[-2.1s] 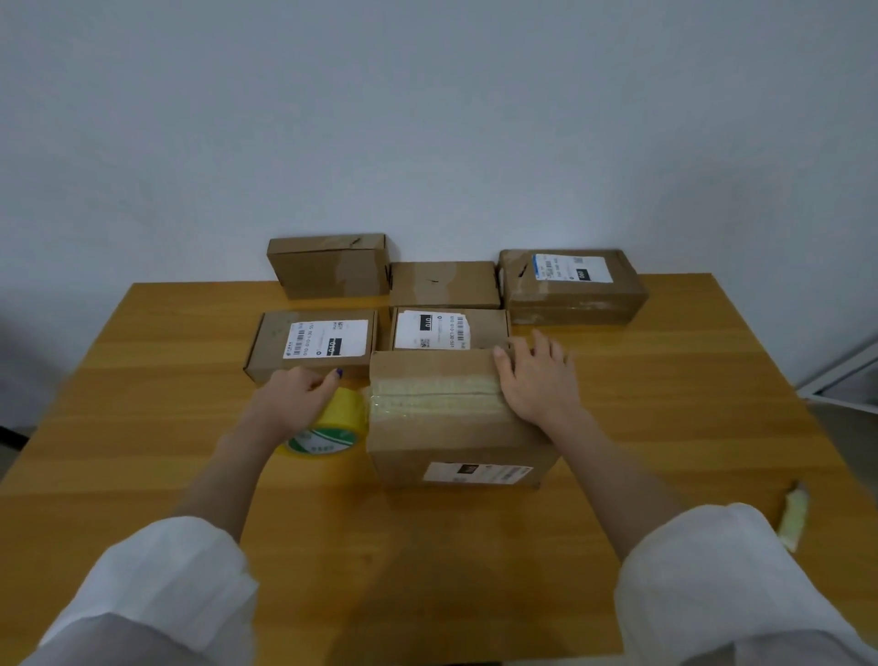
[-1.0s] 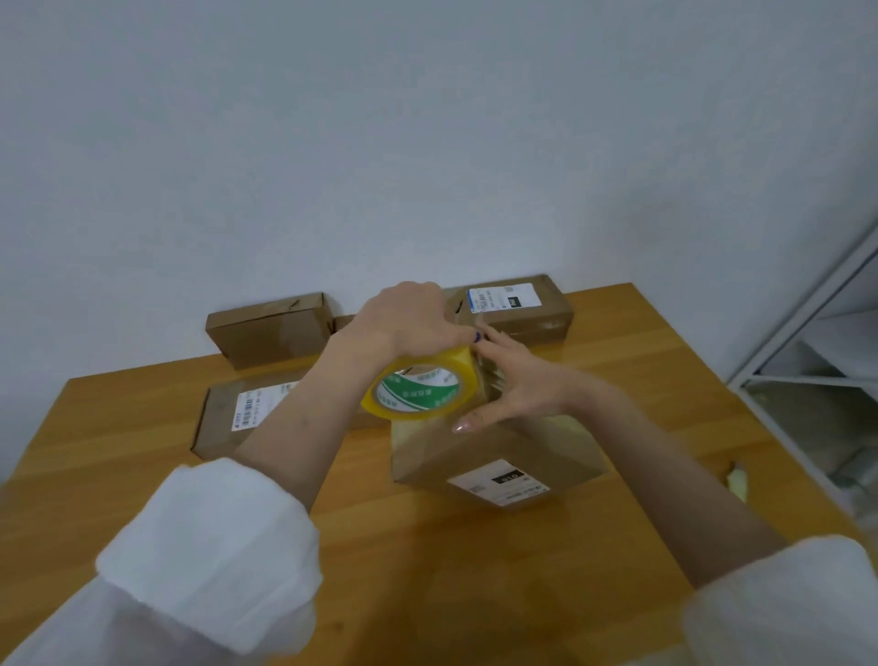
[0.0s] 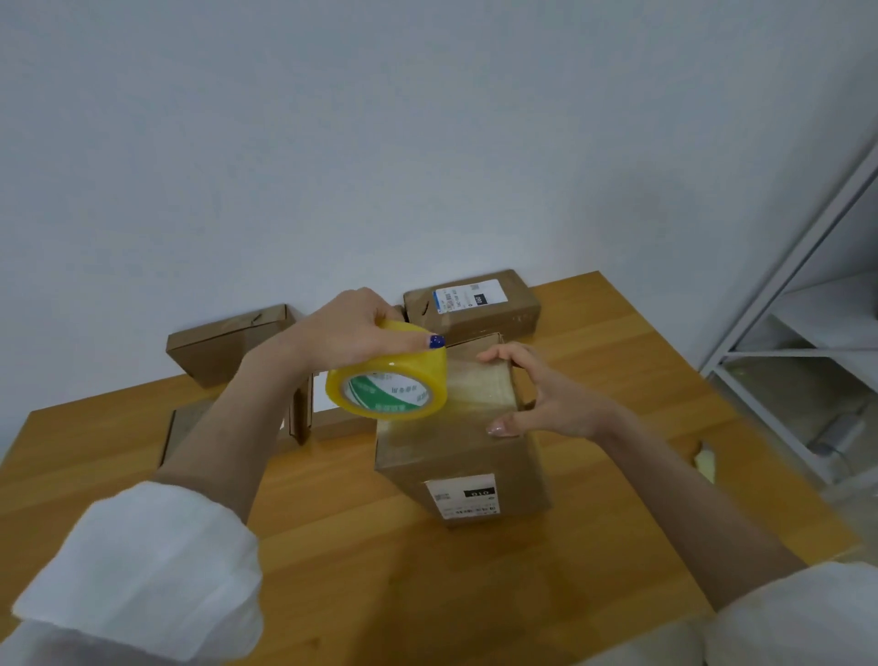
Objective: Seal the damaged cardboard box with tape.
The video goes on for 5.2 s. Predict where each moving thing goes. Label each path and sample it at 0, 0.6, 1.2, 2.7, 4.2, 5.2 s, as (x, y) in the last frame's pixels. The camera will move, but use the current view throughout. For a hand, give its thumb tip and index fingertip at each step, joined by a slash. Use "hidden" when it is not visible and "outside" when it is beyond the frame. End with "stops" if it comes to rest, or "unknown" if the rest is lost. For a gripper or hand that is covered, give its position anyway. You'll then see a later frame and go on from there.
large cardboard box with shipping label: (464, 433) (471, 432) (468, 435) (470, 433) (435, 482) (430, 478)
yellow packing tape roll: (388, 376) (365, 377) (330, 386) (343, 431) (472, 424) (372, 440)
left hand: (440, 335)/(404, 356) (399, 334)/(358, 366) (380, 330)/(352, 361) (377, 382)/(326, 412) (507, 374)/(459, 404) (431, 396)/(364, 425)
right hand: (488, 438)/(473, 364) (514, 440)/(497, 365) (518, 440)/(502, 373) (379, 344)/(390, 324) (488, 486)/(469, 410) (488, 476)/(478, 414)

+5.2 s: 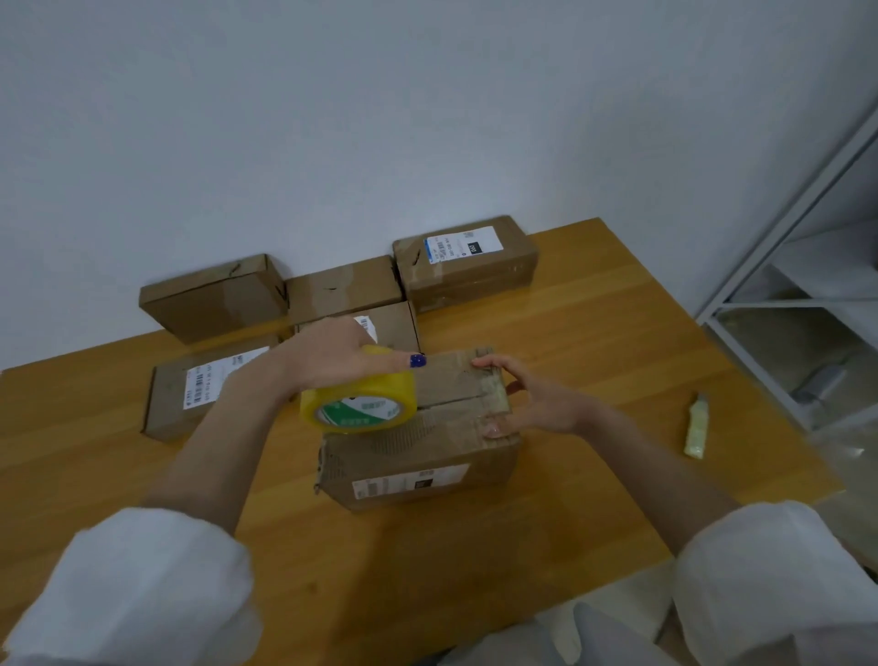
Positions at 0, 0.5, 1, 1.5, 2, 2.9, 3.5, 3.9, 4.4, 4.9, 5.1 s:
large cardboard box with shipping label: (423, 433) (419, 430) (423, 428) (422, 427) (424, 428) (423, 426) (426, 428) (432, 425) (427, 426) (429, 391) (443, 378)
yellow packing tape roll: (359, 397) (322, 405) (257, 429) (228, 444) (247, 457) (260, 476) (269, 478) (273, 480) (275, 480) (317, 482) (354, 485)
left hand: (422, 349)/(351, 381) (358, 340)/(316, 393) (286, 372)/(273, 411) (263, 386)/(232, 433) (284, 401)/(242, 441) (289, 422)/(260, 455) (293, 417)/(270, 464) (291, 418)/(278, 461) (293, 420)/(281, 460) (315, 414)/(286, 467) (348, 425)/(343, 475)
right hand: (482, 430)/(472, 368) (481, 431)/(469, 370) (476, 439)/(466, 371) (478, 440)/(461, 372) (478, 437)/(462, 371) (292, 377)/(305, 346) (425, 348)/(449, 324) (466, 330)/(481, 337) (466, 340)/(462, 322) (350, 382)/(354, 350) (342, 392)/(351, 349)

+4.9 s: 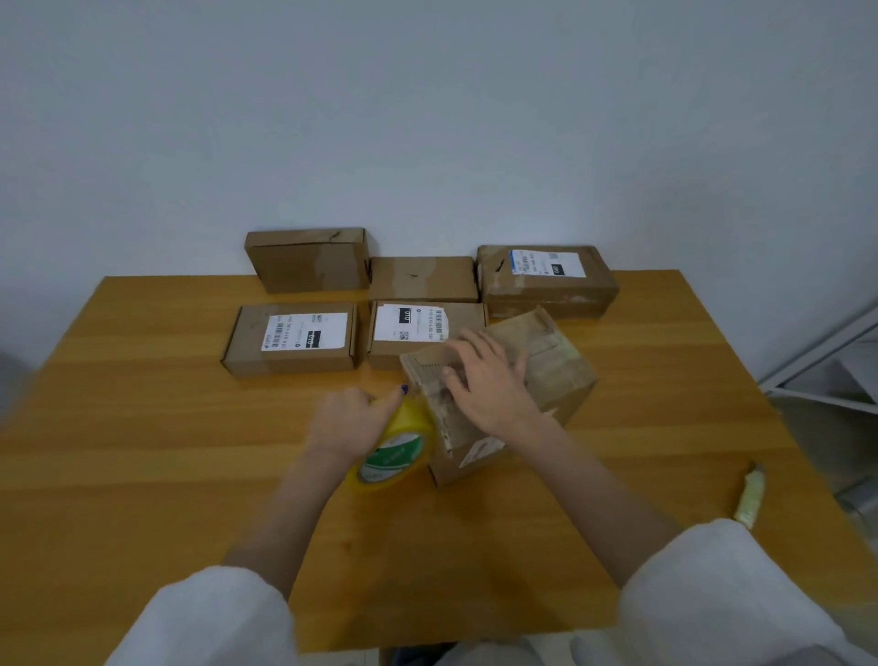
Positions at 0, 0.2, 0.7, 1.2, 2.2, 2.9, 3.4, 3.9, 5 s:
large cardboard box with shipping label: (499, 391) (515, 382) (511, 382) (501, 385) stops
yellow packing tape roll: (391, 445) (424, 457) (401, 471) (389, 489) (404, 490) (403, 493) (396, 495) (396, 493) (396, 482)
pale yellow utility knife: (750, 497) (750, 497) (750, 497) (750, 497) (760, 501) (708, 486) (478, 463) (442, 460) (456, 373)
left hand: (401, 382)/(367, 423) (429, 401)/(415, 446) (417, 436)/(395, 468) (405, 449)/(393, 445) (413, 460)/(430, 450) (410, 459)/(425, 451) (412, 450)/(419, 457) (410, 447)/(416, 449) (419, 459)/(413, 453)
right hand: (439, 362)/(445, 334) (429, 369)/(441, 333) (428, 380)/(443, 333) (506, 338)/(525, 302) (717, 510)/(737, 526) (690, 498)/(714, 513) (475, 474)/(489, 474) (446, 448)/(460, 454) (441, 409)/(472, 395)

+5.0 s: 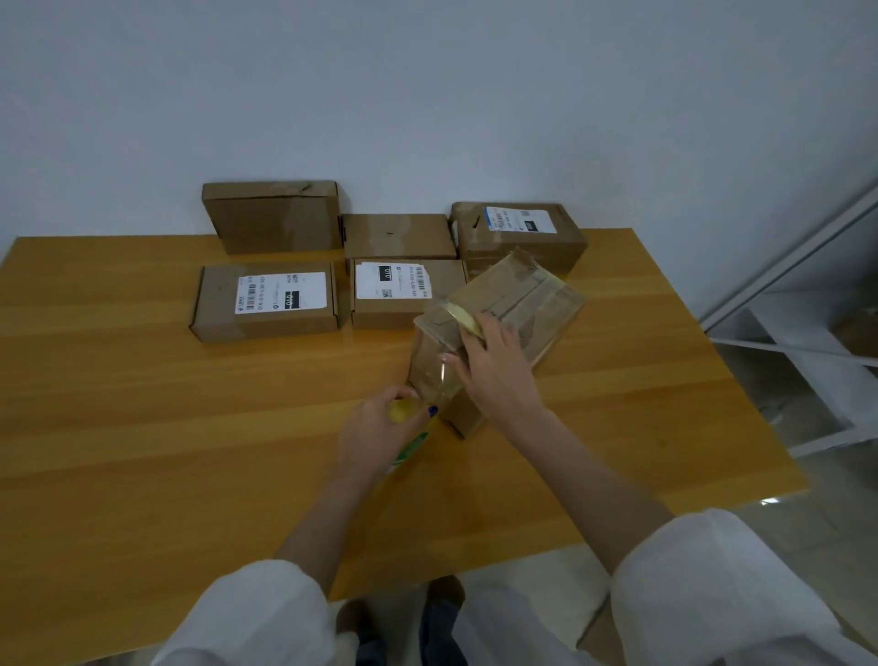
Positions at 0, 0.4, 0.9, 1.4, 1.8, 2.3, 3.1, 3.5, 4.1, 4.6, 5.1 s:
yellow packing tape roll: (406, 431) (404, 431) (407, 427) (406, 432) (408, 429) (405, 434) (386, 441) (383, 438) (383, 446) (447, 475) (573, 447)
pale yellow utility knife: (464, 320) (449, 326) (468, 319) (467, 318) (464, 315) (487, 319) (433, 392) (402, 406) (433, 407) (504, 474) (663, 453)
left hand: (427, 407)/(420, 402) (427, 410)/(418, 405) (428, 428)/(423, 419) (426, 423)/(420, 415) (430, 425)/(422, 416) (425, 419)/(422, 413) (409, 467)/(397, 413) (408, 469)/(373, 402) (404, 475)/(371, 410) (461, 519)/(446, 450) (597, 489)/(593, 449)
right hand: (447, 357)/(472, 344) (445, 366)/(467, 355) (467, 354)/(489, 354) (457, 393)/(490, 344) (462, 353)/(484, 347) (462, 356)/(461, 325) (403, 410)/(411, 406) (385, 438)/(387, 442) (387, 418)/(417, 422) (489, 491)/(489, 517) (654, 462)/(641, 441)

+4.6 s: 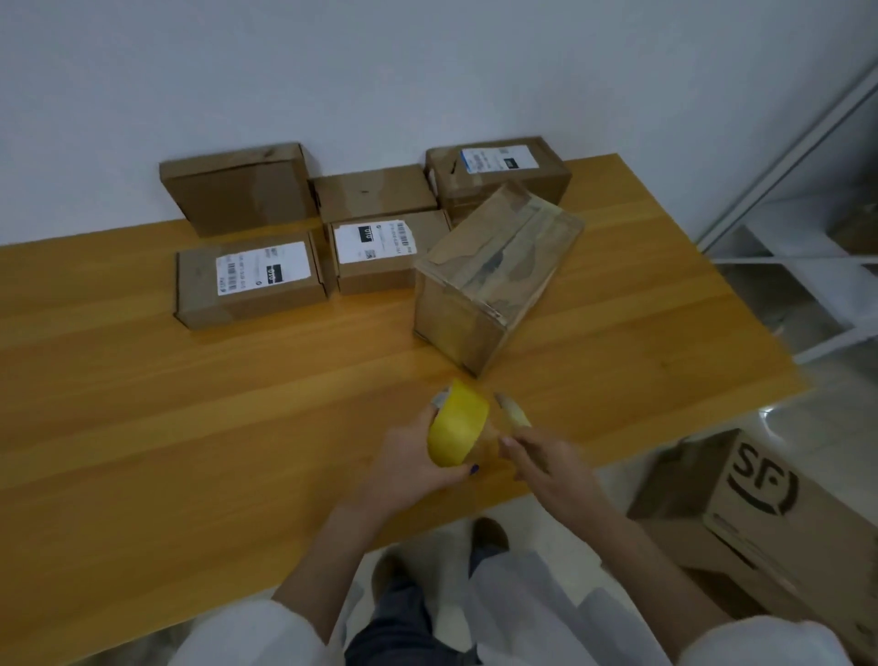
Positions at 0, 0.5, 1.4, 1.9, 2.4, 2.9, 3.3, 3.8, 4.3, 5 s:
large cardboard box with shipping label: (494, 276) (494, 276) (494, 276) (502, 276) (453, 308) (451, 307) (453, 303) (455, 320) (458, 337) (472, 340)
yellow packing tape roll: (458, 424) (584, 380) (647, 320) (639, 317) stops
pale yellow utility knife: (514, 415) (668, 376) (698, 347) (703, 354) stops
left hand: (477, 463)/(454, 400) (607, 419)/(600, 382) (634, 348)/(658, 313) (530, 308)/(516, 250) (526, 239)/(501, 213) (486, 258)/(453, 219) (366, 219)/(409, 239) unknown
right hand: (501, 432)/(505, 458) (661, 386)/(647, 367) (706, 356)/(707, 365) (592, 209)/(593, 203) (512, 242)/(508, 234) (515, 235)/(518, 229) (535, 217)/(493, 249) unknown

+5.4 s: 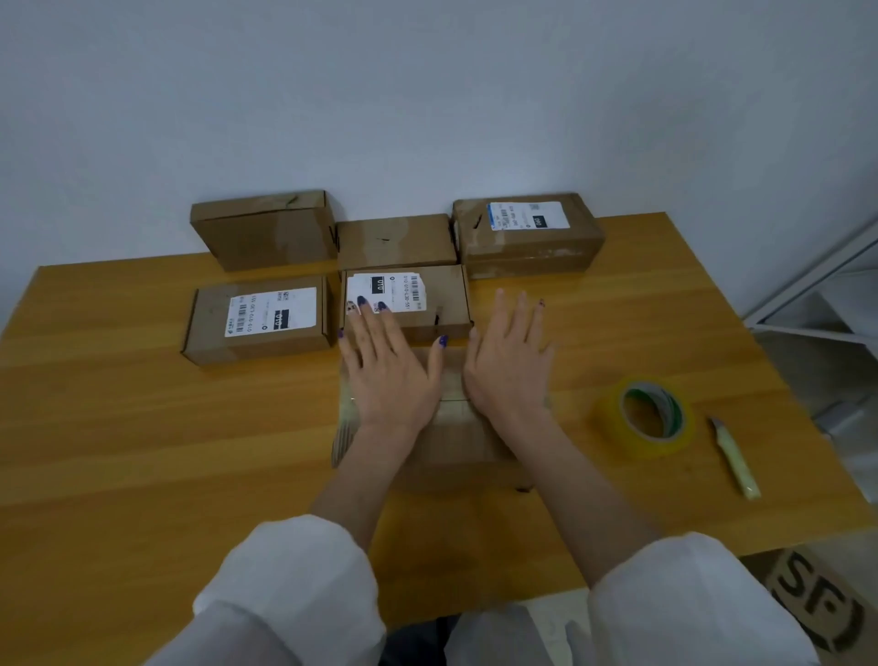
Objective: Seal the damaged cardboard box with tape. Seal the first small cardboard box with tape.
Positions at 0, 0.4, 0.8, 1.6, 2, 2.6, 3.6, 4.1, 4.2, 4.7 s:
large cardboard box with shipping label: (447, 417) (450, 419) (428, 373) (364, 234) (252, 262) outside outside outside outside outside
left hand: (435, 334)/(379, 299) (329, 334)/(296, 336) unknown
right hand: (476, 325)/(505, 289) (523, 317)/(538, 308) unknown

